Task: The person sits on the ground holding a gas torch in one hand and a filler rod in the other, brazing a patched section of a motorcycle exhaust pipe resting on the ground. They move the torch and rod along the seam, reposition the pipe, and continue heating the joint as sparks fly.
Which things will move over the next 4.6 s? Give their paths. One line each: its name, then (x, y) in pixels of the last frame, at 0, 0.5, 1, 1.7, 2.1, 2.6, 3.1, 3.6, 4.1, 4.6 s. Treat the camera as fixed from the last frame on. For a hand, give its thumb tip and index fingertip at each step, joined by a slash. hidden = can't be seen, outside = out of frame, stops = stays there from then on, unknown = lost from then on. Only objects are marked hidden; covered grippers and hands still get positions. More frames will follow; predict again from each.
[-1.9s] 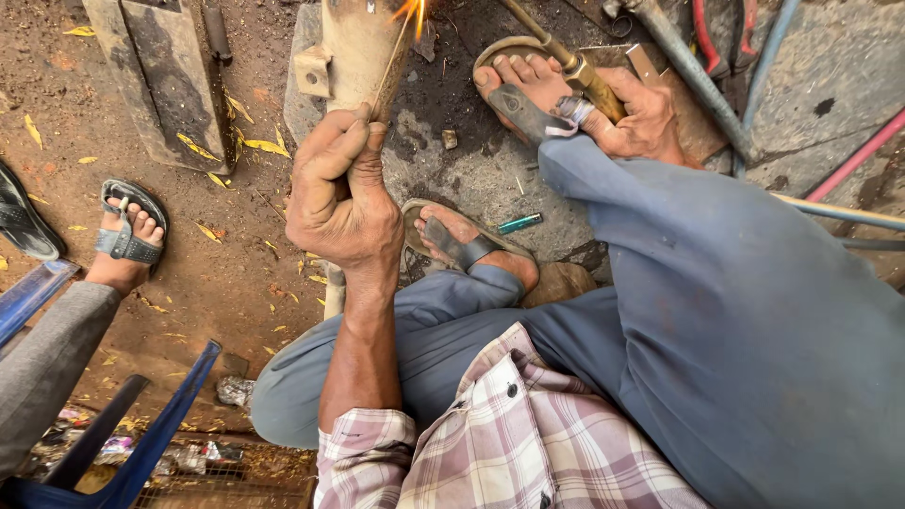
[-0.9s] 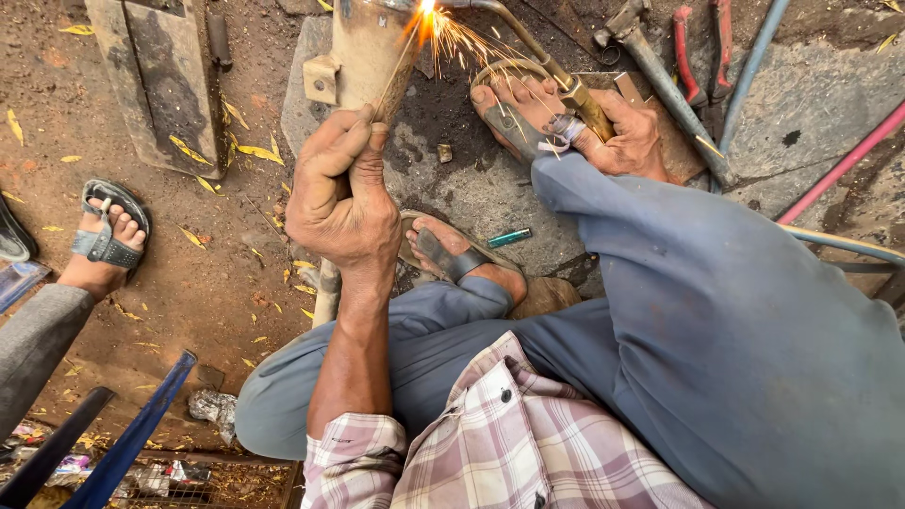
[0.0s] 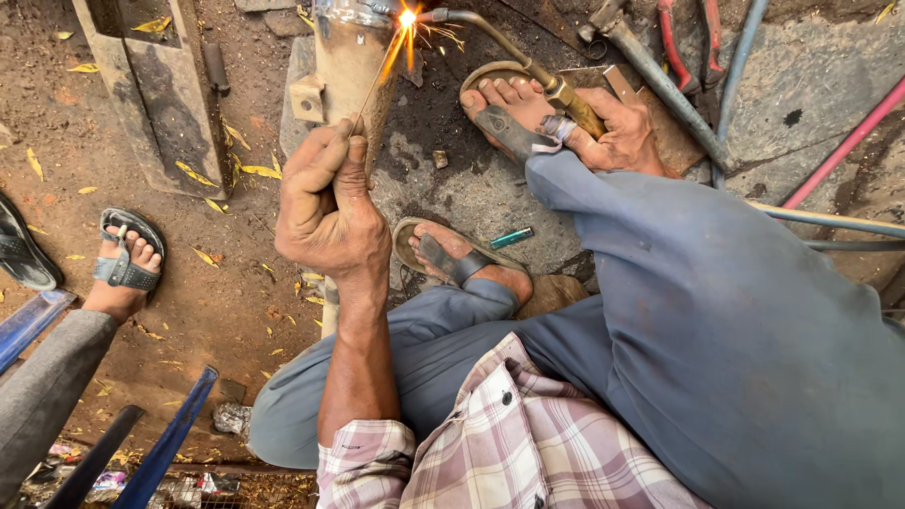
thin filler rod: (378, 76) (376, 75) (373, 75) (369, 72) (368, 73) (368, 90) (370, 75) (363, 73) (359, 74) (367, 78)
left hand: (358, 144)/(344, 141) (357, 143)/(340, 138) (355, 140)/(341, 137) (353, 136)/(339, 138) (353, 135)/(340, 138) (351, 138)/(338, 134) (351, 137)/(337, 133) (336, 142)/(319, 141) (320, 142)/(304, 132) (334, 143)/(318, 133)

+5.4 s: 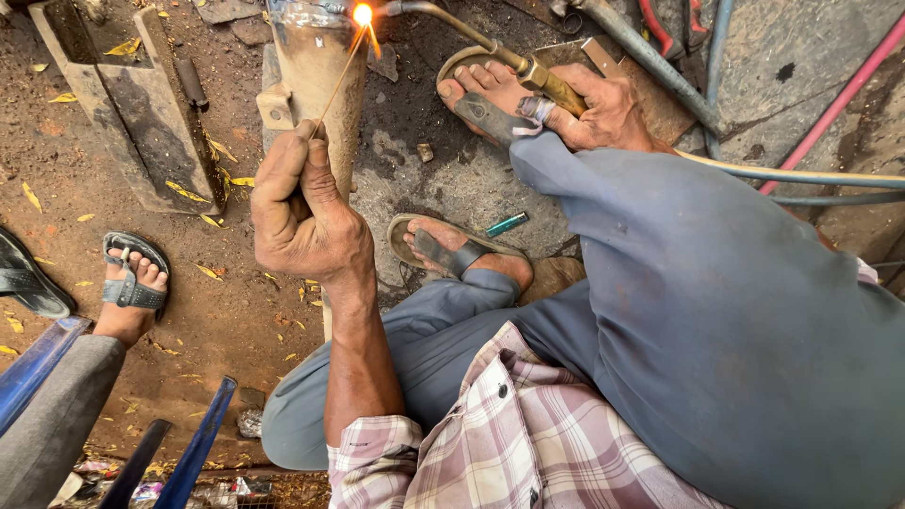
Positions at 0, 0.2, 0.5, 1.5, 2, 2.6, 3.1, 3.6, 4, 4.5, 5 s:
brass gas torch: (525, 68) (526, 69) (526, 69) (530, 59) (535, 3) (530, 3) outside outside outside outside outside
thin filler rod: (338, 81) (343, 77) (340, 77) (292, 66) (249, 72) (242, 77) (230, 81) stops
left hand: (317, 148)/(300, 143) (320, 151)/(302, 144) (318, 146)/(299, 143) (260, 148)/(236, 144) (245, 127)/(231, 125) (242, 128)/(229, 128) (235, 127)/(221, 129) stops
right hand: (537, 111)/(541, 81) (539, 110)/(540, 74) (539, 113)/(541, 77) (549, 103)/(548, 61) (580, 66)/(566, 9) (546, 64)/(555, 13) (560, 55)/(565, 9) (551, 59)/(565, 15) (552, 61)/(565, 17) (582, 49)/(583, 4) (557, 59)/(570, 22)

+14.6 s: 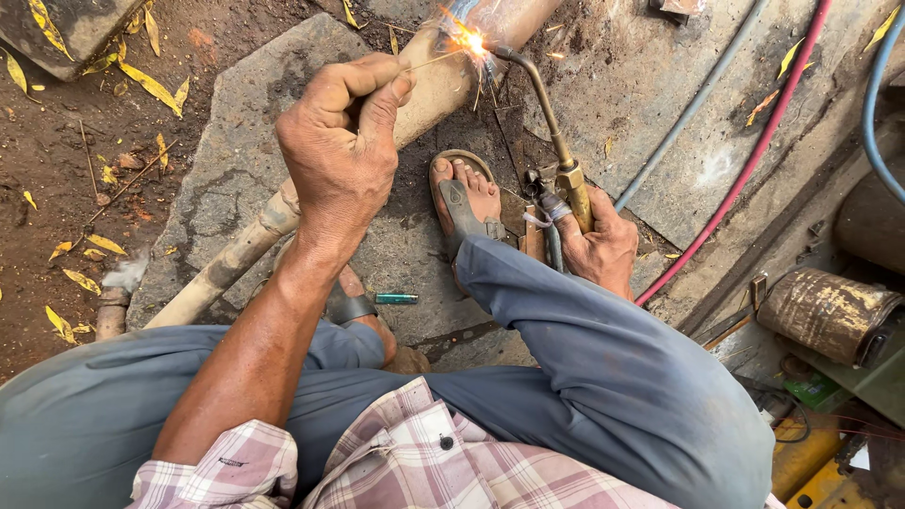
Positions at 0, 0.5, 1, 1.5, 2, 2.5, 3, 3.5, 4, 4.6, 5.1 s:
brass gas torch: (567, 165) (567, 165) (566, 162) (568, 163) (569, 160) (569, 161) (598, 146) (598, 140) stops
thin filler rod: (436, 59) (433, 51) (434, 54) (432, 49) (431, 46) (426, 48) (413, 38) (421, 43) stops
left hand: (401, 82)/(393, 75) (398, 78)/(389, 71) (400, 78)/(393, 70) (395, 72)/(389, 67) (398, 72)/(392, 67) (397, 68)/(391, 63) (376, 59)/(360, 56) (391, 68)/(373, 59) stops
right hand: (555, 202)/(572, 186) (558, 202)/(574, 184) (555, 201)/(572, 184) (554, 200)/(573, 182) (556, 200)/(573, 183) (553, 200)/(572, 182) (590, 190)/(610, 171) (594, 188)/(613, 166) stops

